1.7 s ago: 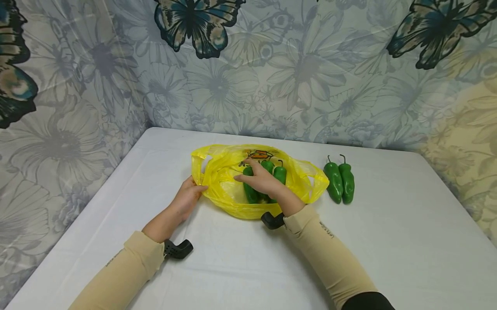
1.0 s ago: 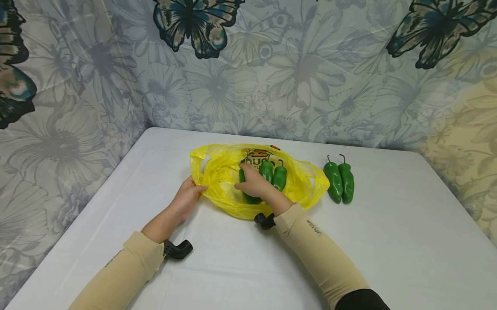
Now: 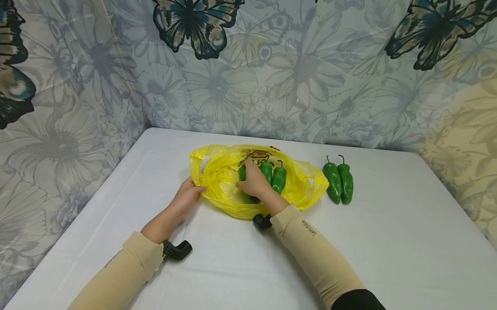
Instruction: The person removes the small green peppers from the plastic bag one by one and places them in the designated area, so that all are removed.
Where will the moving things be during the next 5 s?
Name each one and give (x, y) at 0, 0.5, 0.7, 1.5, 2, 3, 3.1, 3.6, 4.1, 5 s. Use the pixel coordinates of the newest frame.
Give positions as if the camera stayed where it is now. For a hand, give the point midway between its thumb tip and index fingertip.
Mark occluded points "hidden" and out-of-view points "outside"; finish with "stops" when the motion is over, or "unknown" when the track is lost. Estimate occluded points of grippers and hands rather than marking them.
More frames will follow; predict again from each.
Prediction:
green pepper: (245, 184) (246, 182) (245, 182) (249, 179) (269, 171) (332, 170) (336, 171) (355, 173) (370, 177) (375, 182)
right hand: (245, 173) (244, 168) (244, 167) (246, 161) (268, 151) (332, 149) (336, 149) (357, 150) (372, 154) (375, 162)

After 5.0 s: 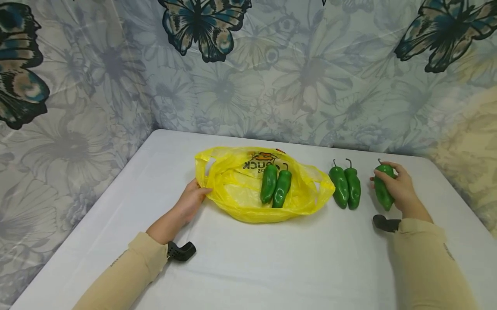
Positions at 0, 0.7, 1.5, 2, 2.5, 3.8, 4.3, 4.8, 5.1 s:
green pepper: (384, 187) (372, 188) (369, 187) hidden hidden (368, 189) stops

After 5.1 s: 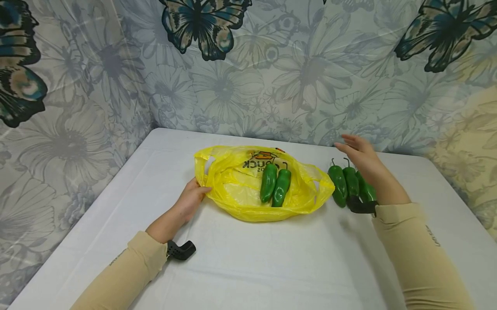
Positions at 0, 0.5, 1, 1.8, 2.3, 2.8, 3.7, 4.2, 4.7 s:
green pepper: (268, 183) (268, 183) (268, 183) (268, 183) (262, 184) (260, 183) (257, 183) (260, 178) (260, 178)
right hand: (346, 138) (323, 139) (300, 146) (274, 162) (267, 163) (265, 164) (258, 172) (260, 166) (262, 166)

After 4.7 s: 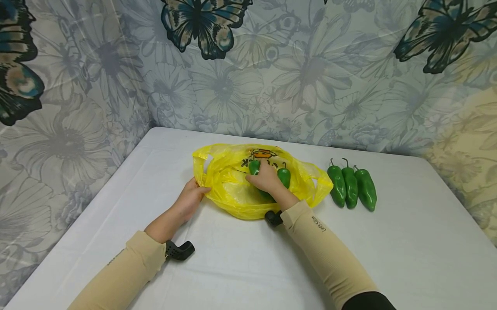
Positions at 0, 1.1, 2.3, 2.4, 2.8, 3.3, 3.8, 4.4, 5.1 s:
green pepper: (259, 178) (265, 176) (340, 168) (349, 172) (370, 175) (397, 177) (398, 187) (390, 190) (382, 190)
right hand: (261, 166) (263, 161) (338, 146) (348, 146) (369, 151) (395, 160) (400, 172) (396, 173) (390, 173)

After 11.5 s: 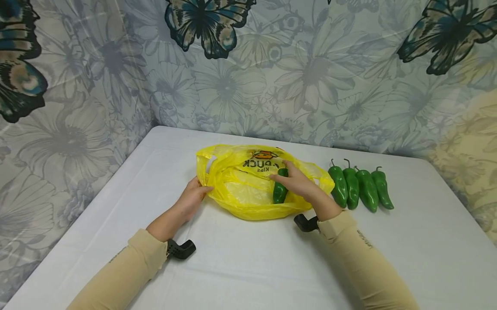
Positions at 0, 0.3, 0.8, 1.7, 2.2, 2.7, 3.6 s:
green pepper: (280, 187) (279, 186) (278, 186) (280, 184) (284, 182) (284, 180) (306, 169)
right hand: (285, 167) (284, 170) (283, 171) (286, 169) (283, 169) (282, 167) (305, 153)

